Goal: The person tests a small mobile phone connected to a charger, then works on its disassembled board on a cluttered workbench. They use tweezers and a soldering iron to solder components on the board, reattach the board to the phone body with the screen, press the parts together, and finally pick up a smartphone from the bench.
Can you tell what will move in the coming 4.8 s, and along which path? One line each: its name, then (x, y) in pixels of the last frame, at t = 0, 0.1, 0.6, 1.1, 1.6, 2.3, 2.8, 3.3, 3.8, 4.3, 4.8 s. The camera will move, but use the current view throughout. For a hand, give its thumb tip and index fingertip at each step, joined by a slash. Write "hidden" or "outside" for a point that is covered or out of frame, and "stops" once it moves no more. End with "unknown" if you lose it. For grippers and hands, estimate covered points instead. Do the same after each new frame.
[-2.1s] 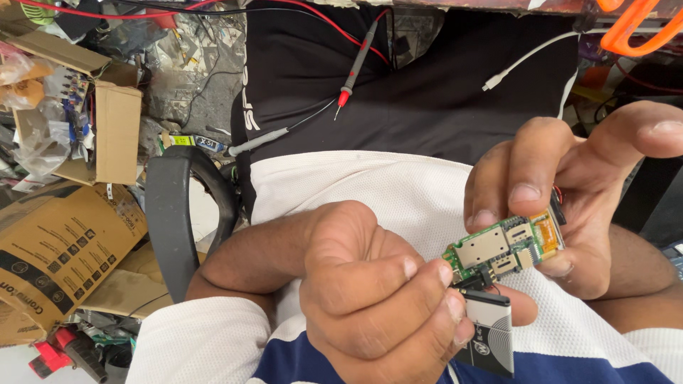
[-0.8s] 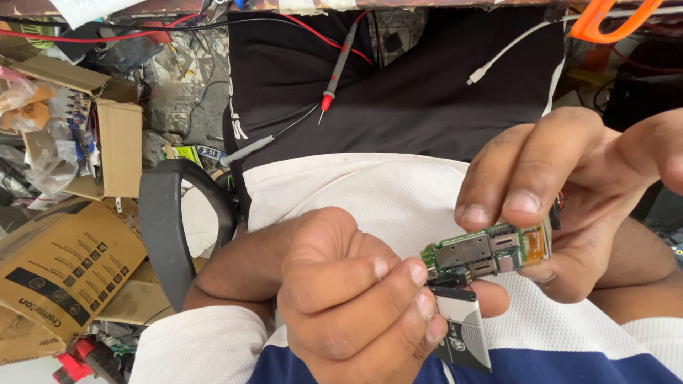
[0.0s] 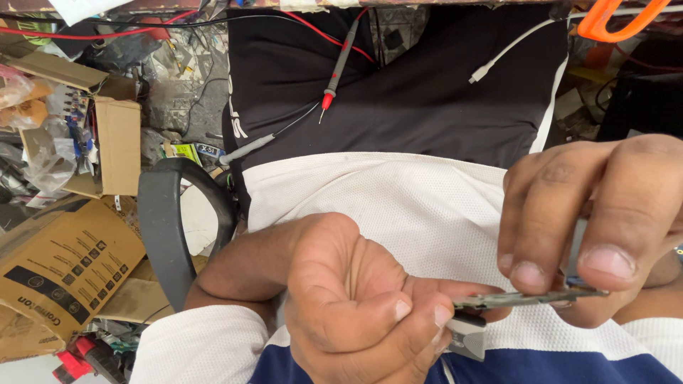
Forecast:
green phone circuit board with screen: (525, 299) (529, 304) (522, 309) (519, 307) (516, 302) (515, 290) (508, 276) (505, 267) (517, 260) (516, 262) (527, 241)
black and grey phone battery: (467, 336) (469, 337) (471, 342) (471, 342) (475, 345) (472, 345) (468, 341) (463, 343) (455, 348) (454, 349) (449, 297)
left hand: (456, 264)/(433, 307) (453, 266)/(436, 303) (456, 271)/(440, 313) (452, 270)/(435, 309) (473, 285)/(439, 327) (441, 316)/(435, 329) (444, 307)/(440, 327) (447, 301)/(435, 328) (483, 295)/(429, 328) (477, 290)/(429, 332) (430, 256)/(427, 275)
right hand: (559, 311)/(601, 281) (559, 314)/(602, 292) (572, 318)/(635, 280) (584, 318)/(599, 293) (560, 311)/(624, 270) (541, 299)/outside (531, 290)/(681, 169) (535, 277)/(649, 165) (551, 268)/(605, 171) (549, 268)/(598, 177) (521, 264)/outside

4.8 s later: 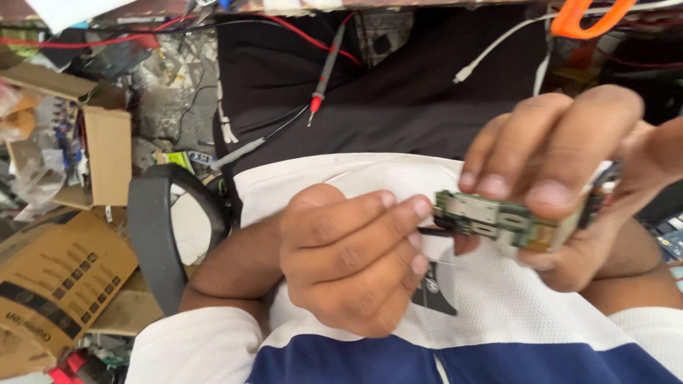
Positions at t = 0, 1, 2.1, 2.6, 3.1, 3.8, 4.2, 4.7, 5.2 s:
green phone circuit board with screen: (510, 222) (529, 234) (563, 80) (543, 59) (536, 50) (604, 110) (609, 180) (604, 241) (585, 244)
black and grey phone battery: (435, 277) (451, 257) (396, 147) (392, 24) outside outside outside stops
left hand: (415, 238)/(414, 258) (426, 219)/(427, 237) (420, 113)/(378, 122) (371, 50)/(391, 19) outside outside (539, 228)/(519, 203) (543, 318)/(522, 298) (550, 339)/(525, 304)
right hand: (507, 247)/(666, 137) (472, 243)/outside (553, 121)/outside (592, 55)/outside (566, 53)/outside (659, 127)/outside (672, 203)/outside (638, 277)/(671, 91) (626, 266)/(628, 97)

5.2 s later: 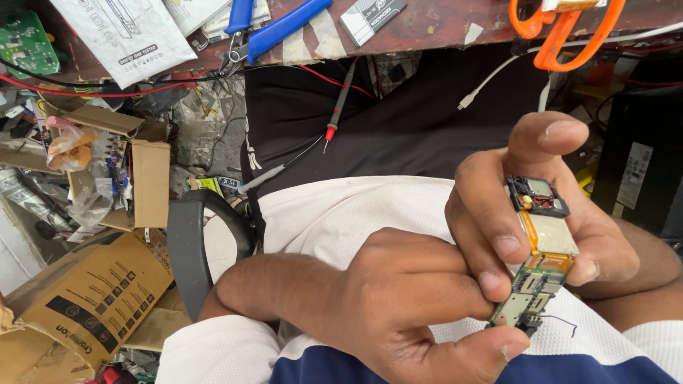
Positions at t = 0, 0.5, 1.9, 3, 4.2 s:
green phone circuit board with screen: (539, 259) (540, 250) (533, 244) (531, 245) (368, 4)
left hand: (513, 345)/(495, 313) (518, 343)/(494, 312) (474, 298)/(472, 301) (475, 298)/(471, 301) outside/(332, 24)
right hand: (577, 279)/(557, 136) (578, 269)/(558, 130) (571, 264)/(542, 121) (572, 269)/(542, 130) outside

